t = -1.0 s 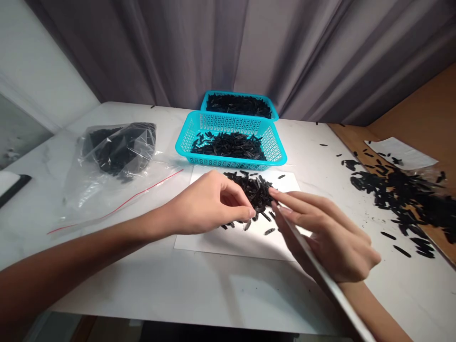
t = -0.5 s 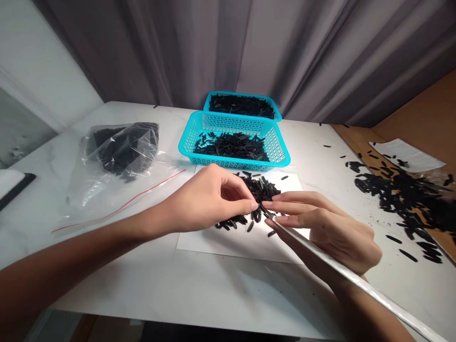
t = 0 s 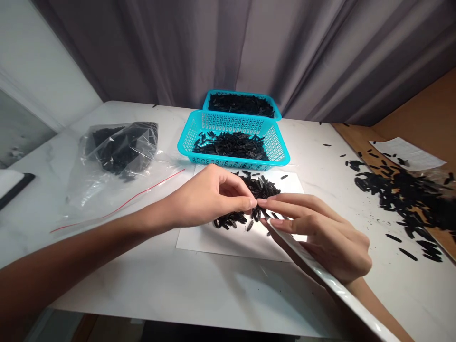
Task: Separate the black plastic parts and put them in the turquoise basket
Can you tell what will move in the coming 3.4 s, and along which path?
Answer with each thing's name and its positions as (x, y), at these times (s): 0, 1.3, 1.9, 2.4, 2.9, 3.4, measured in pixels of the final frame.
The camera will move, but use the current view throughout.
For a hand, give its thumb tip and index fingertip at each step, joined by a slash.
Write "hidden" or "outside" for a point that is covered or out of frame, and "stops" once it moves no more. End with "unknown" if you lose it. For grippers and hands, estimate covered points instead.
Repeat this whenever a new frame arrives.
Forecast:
white-handled craft knife: (324, 276) (392, 230) (390, 230) (380, 240) (356, 278) (355, 272)
left hand: (259, 206)/(257, 213) (220, 163)/(205, 168) (251, 232)/(248, 228) (250, 229)/(257, 234) (265, 207)/(255, 188) (267, 203)/(248, 186)
right hand: (280, 222)/(273, 231) (314, 177)/(327, 183) (309, 180)/(324, 184) (297, 186)/(307, 190) (282, 216)/(284, 224) (280, 217)/(286, 225)

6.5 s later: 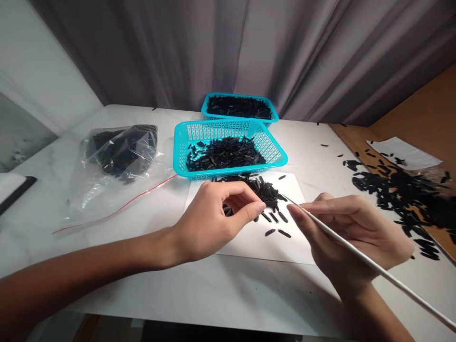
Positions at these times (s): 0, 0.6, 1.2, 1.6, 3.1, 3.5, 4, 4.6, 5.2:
white-handled craft knife: hidden (347, 259) (362, 243) (344, 221) (336, 229) (346, 246) (344, 246) (353, 225) (282, 203)
small black plastic strip: (262, 206) (268, 203) (276, 206) (283, 213) (253, 199) hidden hidden hidden hidden
left hand: (267, 204)/(265, 216) (264, 204)/(266, 203) (275, 211)/(277, 209) (284, 221)/(282, 229) (258, 194)/(253, 195) (257, 192)/(255, 193) (252, 189)/(251, 190) (251, 241)/(263, 183) (266, 230)/(260, 172)

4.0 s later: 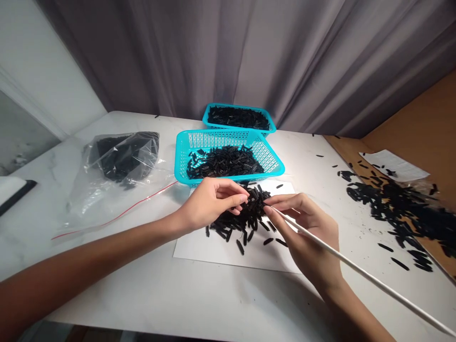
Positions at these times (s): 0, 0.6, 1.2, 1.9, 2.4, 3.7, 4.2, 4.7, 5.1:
white-handled craft knife: (338, 256) (347, 235) (280, 212) (340, 223) stops
handful of black plastic parts: hidden hidden hidden hidden (250, 199) (293, 196) (298, 193) (305, 191) (306, 190)
left hand: (250, 198)/(250, 199) (250, 250)/(261, 192) (264, 239)/(259, 181) (260, 212)/(254, 180) (252, 197)/(253, 182) (277, 170)/(275, 166) (282, 177)/(285, 170) (281, 174)/(286, 172) (279, 174)/(280, 175)
right hand: (267, 208)/(273, 214) (281, 194)/(277, 191) (257, 195)/(257, 185) (288, 188)/(288, 178) (243, 197)/(244, 197) (280, 173)/(273, 184) (287, 172)/(276, 182) (289, 175)/(278, 175) (290, 173)/(280, 183)

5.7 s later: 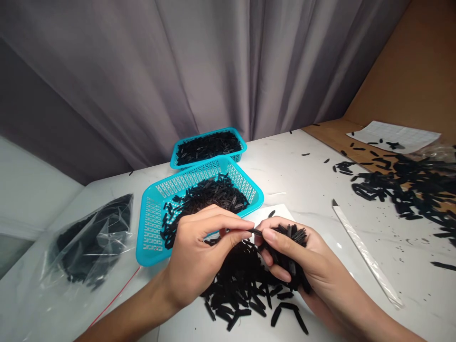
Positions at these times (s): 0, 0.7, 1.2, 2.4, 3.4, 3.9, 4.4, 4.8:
handful of black plastic parts: (287, 252) (279, 262) (281, 256) (284, 255) stops
left hand: (247, 229)/(256, 228) (246, 228)/(249, 214) (246, 228)/(252, 226) (231, 209)/(232, 205) (246, 227)/(252, 228) (247, 226)/(250, 238) (244, 224)/(240, 207) (248, 229)/(255, 230)
right hand: (261, 226)/(260, 242) (255, 223)/(250, 247) (252, 227)/(252, 248) (256, 220)/(252, 240) (256, 225)/(255, 243) (256, 223)/(258, 246) (260, 220)/(249, 235) (259, 221)/(257, 242)

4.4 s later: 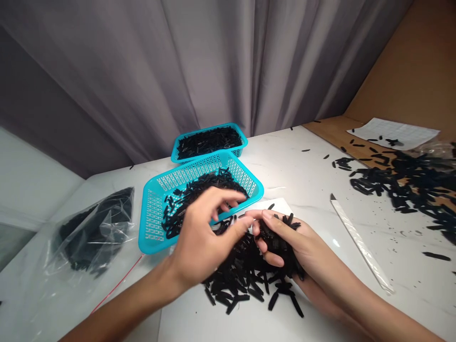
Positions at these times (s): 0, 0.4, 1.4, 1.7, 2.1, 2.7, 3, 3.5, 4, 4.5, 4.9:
left hand: (245, 213)/(241, 197) (249, 218)/(256, 219) (244, 212)/(248, 224) (248, 214)/(249, 229) (239, 208)/(237, 197) (247, 221)/(255, 222) (240, 219)/(253, 218) (267, 246)/(264, 232) (248, 221)/(255, 222) (245, 217)/(254, 218) (245, 217)/(252, 216)
right hand: (261, 209)/(250, 224) (259, 210)/(257, 230) (259, 214)/(258, 230) (260, 214)/(260, 232) (260, 210)/(251, 219) (256, 218)/(249, 224) (256, 216)/(256, 229) (258, 211)/(253, 228) (258, 208)/(255, 228) (259, 212)/(264, 232) (261, 211)/(264, 229)

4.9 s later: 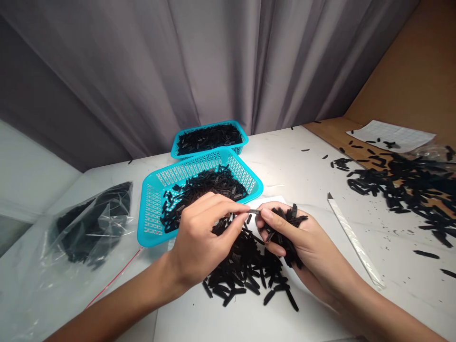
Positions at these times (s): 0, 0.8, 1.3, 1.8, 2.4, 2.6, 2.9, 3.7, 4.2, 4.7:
left hand: (244, 212)/(251, 211) (225, 189)/(222, 175) (252, 225)/(258, 226) (244, 212)/(249, 214) (246, 213)/(249, 220) (247, 214)/(252, 219) (229, 197)/(234, 189) (247, 221)/(256, 224) (246, 218)/(252, 217) (245, 216)/(249, 215)
right hand: (260, 207)/(262, 225) (261, 202)/(250, 211) (258, 204)/(247, 218) (260, 208)/(258, 221) (260, 208)/(262, 228) stops

